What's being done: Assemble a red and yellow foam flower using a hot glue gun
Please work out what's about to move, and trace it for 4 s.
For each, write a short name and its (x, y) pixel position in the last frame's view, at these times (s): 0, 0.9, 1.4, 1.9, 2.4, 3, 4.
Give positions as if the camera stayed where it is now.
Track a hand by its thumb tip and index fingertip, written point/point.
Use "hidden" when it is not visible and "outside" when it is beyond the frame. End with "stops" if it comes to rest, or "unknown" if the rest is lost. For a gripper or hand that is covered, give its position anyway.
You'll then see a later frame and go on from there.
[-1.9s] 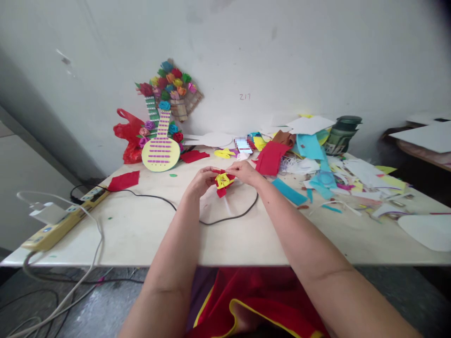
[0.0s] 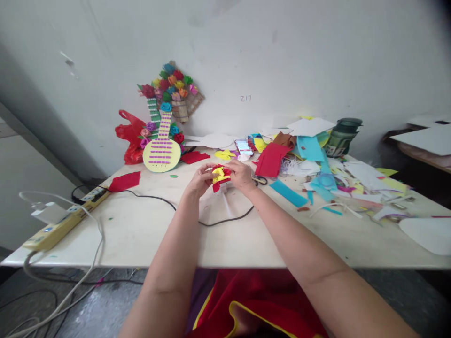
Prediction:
right hand: (232, 170)/(220, 166) (227, 167)/(220, 167) (224, 171)/(219, 171) (225, 174)/(218, 173) stops

